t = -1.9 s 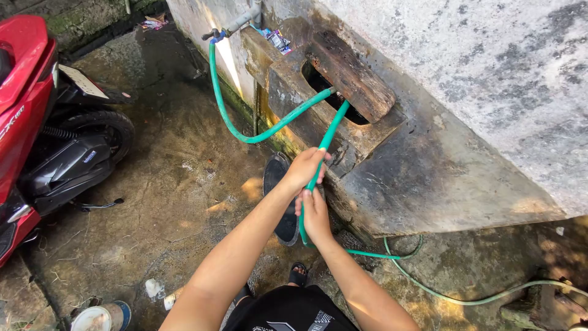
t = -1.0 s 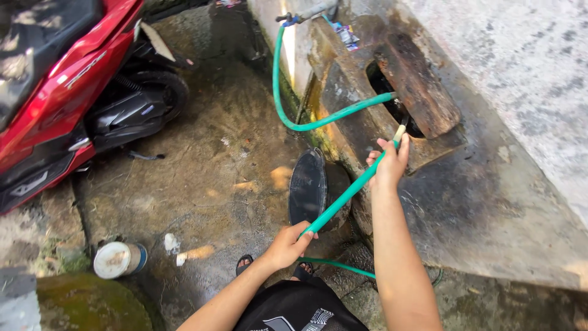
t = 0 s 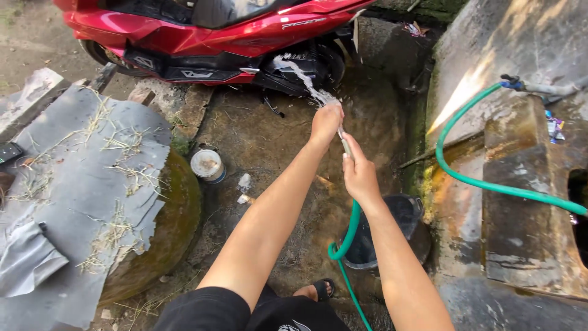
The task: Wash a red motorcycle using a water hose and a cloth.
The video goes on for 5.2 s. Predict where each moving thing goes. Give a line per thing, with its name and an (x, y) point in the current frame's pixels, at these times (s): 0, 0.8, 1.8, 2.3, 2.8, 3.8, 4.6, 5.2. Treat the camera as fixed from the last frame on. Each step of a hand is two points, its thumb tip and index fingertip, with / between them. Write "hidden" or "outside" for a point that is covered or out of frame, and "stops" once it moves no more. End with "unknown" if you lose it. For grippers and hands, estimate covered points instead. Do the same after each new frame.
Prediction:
green water hose with pale tip: (351, 232) (326, 187) (338, 126) (334, 95) (318, 58) (297, 23) (266, 12) (254, 8)
left hand: (340, 109)/(344, 116) (298, 89)/(299, 76) (263, 95)/(262, 86) (255, 71)/(254, 64) (231, 60)/(229, 52) (213, 26)/(209, 20) (194, 15)/(190, 11) (181, 8)/(178, 2)
right hand: (346, 156)/(345, 134) (331, 107)/(333, 86) (320, 52)/(316, 36) (305, 23)/(299, 7) outside outside outside outside

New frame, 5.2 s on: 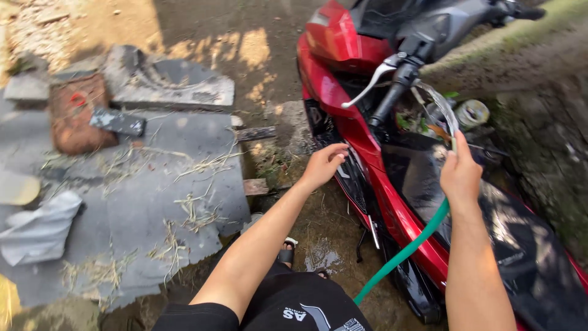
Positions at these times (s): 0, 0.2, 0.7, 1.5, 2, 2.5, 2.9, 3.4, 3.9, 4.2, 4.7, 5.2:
green water hose with pale tip: (408, 250) (414, 251) (451, 246) (459, 238) (455, 243) (447, 239) (452, 241) (460, 248) (463, 254) (459, 258) (462, 270) outside
left hand: (343, 156)/(348, 146) (355, 154)/(361, 143) (382, 156)/(388, 146) (397, 155)/(400, 145) (427, 121)/(430, 102) (421, 104)/(429, 82) (378, 120)/(375, 89) (382, 125)/(378, 92) (404, 127)/(410, 118) (412, 113)/(414, 102) (434, 113)/(436, 93) (429, 191)/(433, 184)
right hand: (451, 153)/(459, 131) (462, 151)/(472, 130) (488, 141)/(499, 116) (485, 138)/(491, 118) (465, 147)/(471, 123) (465, 140)/(471, 117) (474, 145)/(482, 124) (491, 160)/(497, 138) (490, 168)/(496, 145) (477, 172)/(481, 149) (477, 184)/(482, 162) (493, 271)/(499, 253)

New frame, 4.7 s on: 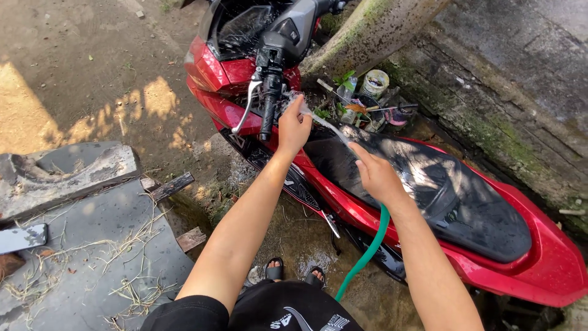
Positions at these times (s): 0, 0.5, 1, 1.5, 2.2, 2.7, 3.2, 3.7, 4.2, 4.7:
green water hose with pale tip: (373, 247) (408, 318) outside outside outside outside outside outside (349, 322) (341, 311)
left hand: (306, 113)/(300, 95) (344, 178)/(346, 169) (375, 220)/(381, 214) (379, 241)/(387, 235) (379, 253)/(387, 248) (380, 259)/(388, 255) (376, 266)/(383, 261) (342, 246)/(349, 239) (308, 230)/(314, 222) (302, 226)/(308, 218)
right hand: (357, 163)/(351, 143) (419, 228)/(418, 209) (482, 298)/(493, 281) (461, 308)/(474, 294) (435, 304)/(449, 289) (424, 306)/(435, 289) (412, 296)/(424, 278) (379, 270)/(385, 250) (349, 248)/(351, 228) (346, 239)/(348, 220)

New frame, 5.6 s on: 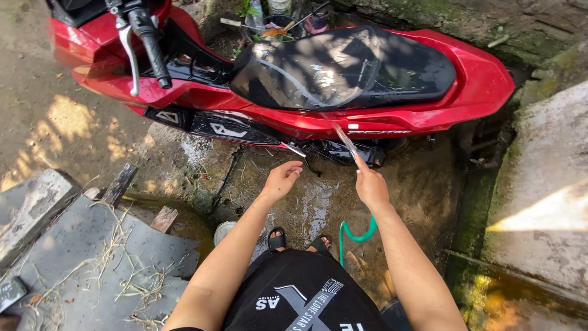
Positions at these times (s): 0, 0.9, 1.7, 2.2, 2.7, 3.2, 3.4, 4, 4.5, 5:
green water hose with pale tip: (364, 237) (346, 229) (372, 238) (347, 225) (369, 235) (415, 244) (427, 246) (414, 229) (373, 217) (348, 208)
left hand: (297, 173)/(300, 163) (272, 170)/(275, 160) (293, 167)/(298, 156) (258, 165)/(262, 153) (288, 160)/(293, 149) (330, 160)/(337, 151) (336, 162)/(344, 153) (324, 157)/(331, 147) (290, 156)/(295, 144) (265, 157)/(268, 146)
right hand: (358, 173)/(357, 153) (332, 165)/(328, 149) (374, 173)/(374, 154) (332, 163)/(328, 145) (373, 169)/(373, 149) (470, 184)/(483, 169) (486, 189)/(499, 173) (444, 159)/(451, 139) (370, 145)/(369, 126) (324, 140)/(319, 122)

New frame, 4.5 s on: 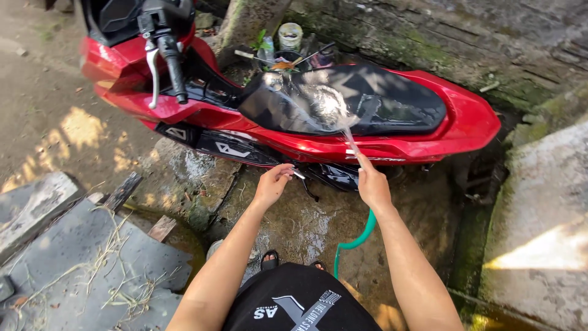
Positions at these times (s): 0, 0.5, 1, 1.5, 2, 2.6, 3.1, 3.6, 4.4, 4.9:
green water hose with pale tip: (361, 239) (337, 229) (316, 223) (310, 221) (304, 222) (299, 224) (295, 226) (291, 229) (312, 235) (355, 256)
left hand: (285, 177)/(291, 166) (262, 176)/(265, 166) (257, 177)/(260, 167) (255, 177)/(257, 166) (242, 175)/(245, 162) (236, 173)/(239, 159) (238, 173)/(239, 161) (230, 177)/(232, 163) (245, 172)/(248, 161) (286, 173)/(291, 163)
right hand: (360, 169)/(359, 152) (318, 162)/(314, 145) (299, 157)/(294, 139) (293, 155)/(288, 137) (283, 156)/(277, 137) (282, 156)/(276, 138) (270, 168)/(261, 149) (262, 170)/(254, 153) (288, 177)/(280, 159) (361, 189)/(362, 173)

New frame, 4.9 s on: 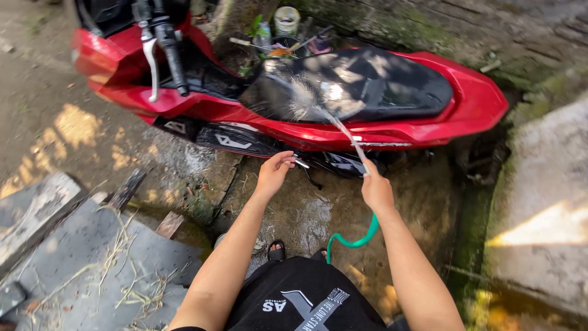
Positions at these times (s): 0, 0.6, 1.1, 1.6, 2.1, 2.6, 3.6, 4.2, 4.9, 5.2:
green water hose with pale tip: (362, 242) (382, 259) (387, 265) (393, 281) (395, 297) (387, 316) outside outside outside outside
left hand: (288, 163)/(292, 152) (320, 167)/(326, 158) (325, 172)/(333, 163) (342, 182)/(348, 173) (335, 202)/(340, 192) (323, 217)/(328, 206) (319, 261)/(327, 248) (334, 301)/(342, 288) (304, 295)/(310, 282) (292, 292)/(300, 279)
right hand: (366, 176)/(366, 159) (422, 204)/(431, 188) (429, 208)/(437, 193) (424, 223)/(431, 208) (417, 235)/(421, 219) (410, 253)/(415, 235) (409, 310)/(417, 292) outside/(421, 324) outside/(413, 321) outside/(400, 321)

